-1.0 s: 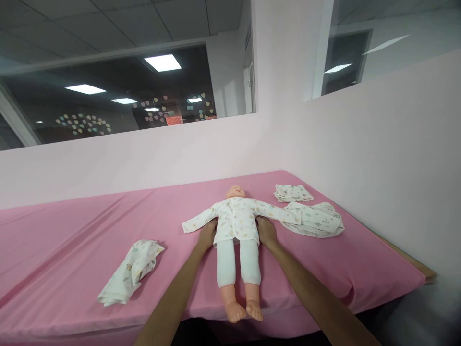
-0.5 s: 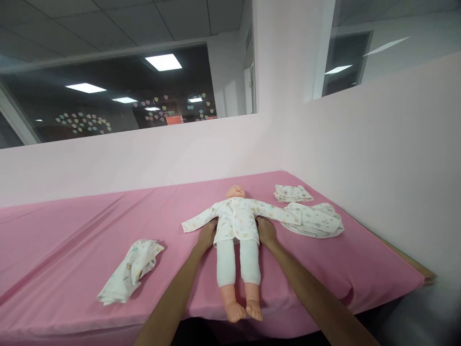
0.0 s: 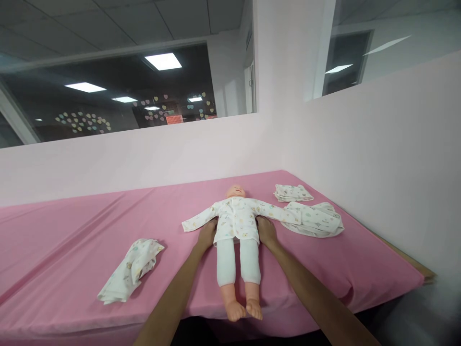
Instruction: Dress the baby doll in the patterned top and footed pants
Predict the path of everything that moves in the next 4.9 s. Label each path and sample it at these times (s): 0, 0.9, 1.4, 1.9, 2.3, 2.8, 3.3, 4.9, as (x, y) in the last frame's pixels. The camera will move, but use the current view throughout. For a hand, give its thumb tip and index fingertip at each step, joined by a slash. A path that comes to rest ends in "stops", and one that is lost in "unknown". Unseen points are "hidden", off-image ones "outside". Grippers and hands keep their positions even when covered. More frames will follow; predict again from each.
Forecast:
white patterned baby pants: (132, 270) (132, 262) (167, 268) (160, 281) (218, 286) (186, 311) (200, 322) (224, 330)
left hand: (223, 228)/(226, 222) (122, 266)/(123, 266) (152, 252)/(163, 251) (91, 253)/(128, 220) (234, 326)/(206, 245) (184, 301)/(193, 251) (168, 269)/(183, 275) (227, 249)/(230, 243)
right hand: (256, 223)/(253, 224) (258, 220)/(254, 223) (201, 275)/(198, 263) (197, 272)/(197, 278) (209, 239)/(209, 236) (203, 268)/(203, 223) (221, 259)/(217, 257) (231, 248)/(207, 262)

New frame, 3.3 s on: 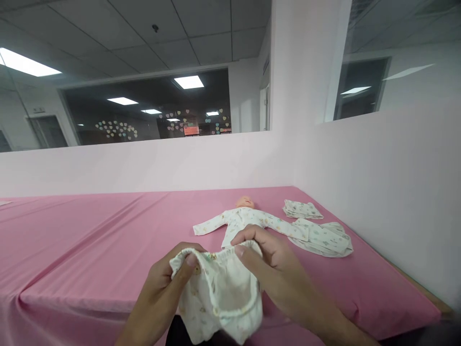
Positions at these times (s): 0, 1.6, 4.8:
white patterned baby pants: (218, 293) (232, 313) (259, 312)
left hand: (197, 251)/(204, 261) (238, 248)/(240, 244) (238, 286)/(250, 282)
right hand: (237, 247)/(233, 248) (242, 246)/(221, 256) unknown

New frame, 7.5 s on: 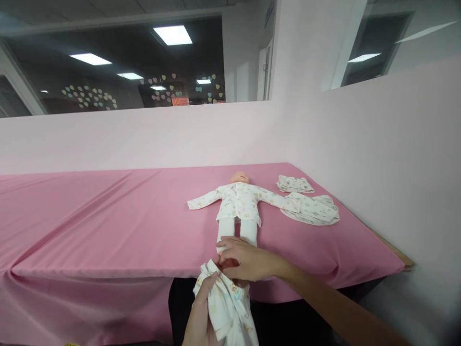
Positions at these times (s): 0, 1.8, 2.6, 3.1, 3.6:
white patterned baby pants: (229, 308) (221, 258) (225, 252) (224, 249) (254, 223)
baby doll in patterned top: (238, 212) hidden (240, 210) (241, 206) (240, 201)
right hand: (225, 272)/(229, 276) (231, 224)/(238, 228) (248, 236)/(248, 237) (225, 301)/(224, 277) (293, 207)/(291, 211)

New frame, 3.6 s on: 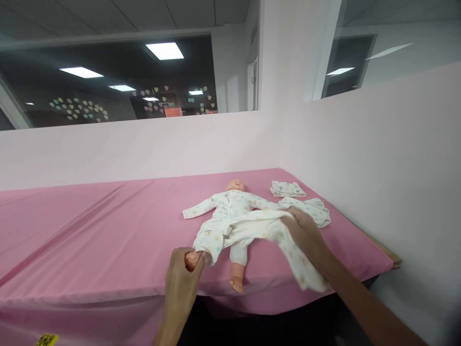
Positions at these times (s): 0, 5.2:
white patterned baby pants: (249, 231) (255, 253)
baby doll in patterned top: (234, 209) (240, 218)
right hand: (285, 212)/(283, 216) (274, 236)/(267, 239)

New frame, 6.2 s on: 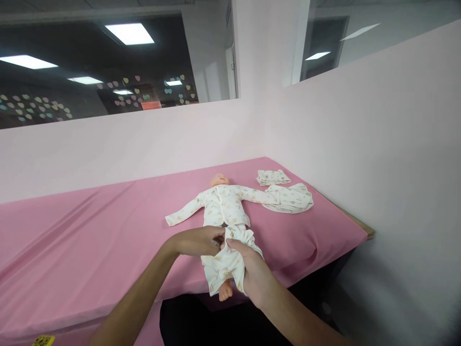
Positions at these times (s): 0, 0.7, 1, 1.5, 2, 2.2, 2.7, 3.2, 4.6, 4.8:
white patterned baby pants: (230, 261) (230, 285) (237, 275) (253, 270) (250, 265) (258, 259) (253, 256) (250, 261) (247, 255) (246, 253)
left hand: (220, 253)/(223, 251) (240, 251)/(254, 257) (254, 246)/(261, 237) (249, 250)/(253, 242) (244, 246)/(255, 245) (257, 282)/(258, 247) (245, 264)/(249, 265) (241, 252)/(244, 258) (241, 251)/(250, 243) (240, 254)/(247, 240)
right hand: (229, 235)/(224, 245) (224, 259)/(222, 259) (246, 252)/(241, 249) (269, 248)/(260, 246) (253, 238)/(243, 242) (255, 239)/(243, 240) (248, 243)/(248, 246) (248, 265)/(253, 270) unknown

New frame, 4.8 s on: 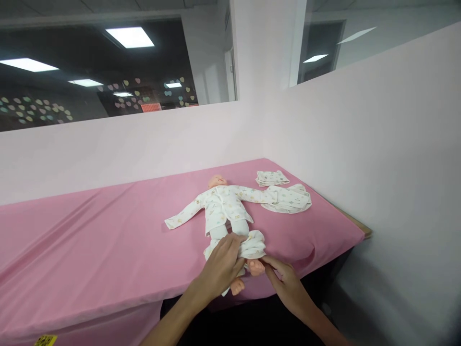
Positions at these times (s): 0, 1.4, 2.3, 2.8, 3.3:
white patterned baby pants: (245, 252) (236, 253) (236, 253) (236, 253) (234, 249)
left hand: (240, 253)/(246, 239) (214, 234)/(216, 226) (206, 220)/(206, 210) (211, 230)/(211, 231) (214, 221)/(214, 227)
right hand: (263, 261)/(255, 257) (235, 222)/(232, 218) unknown

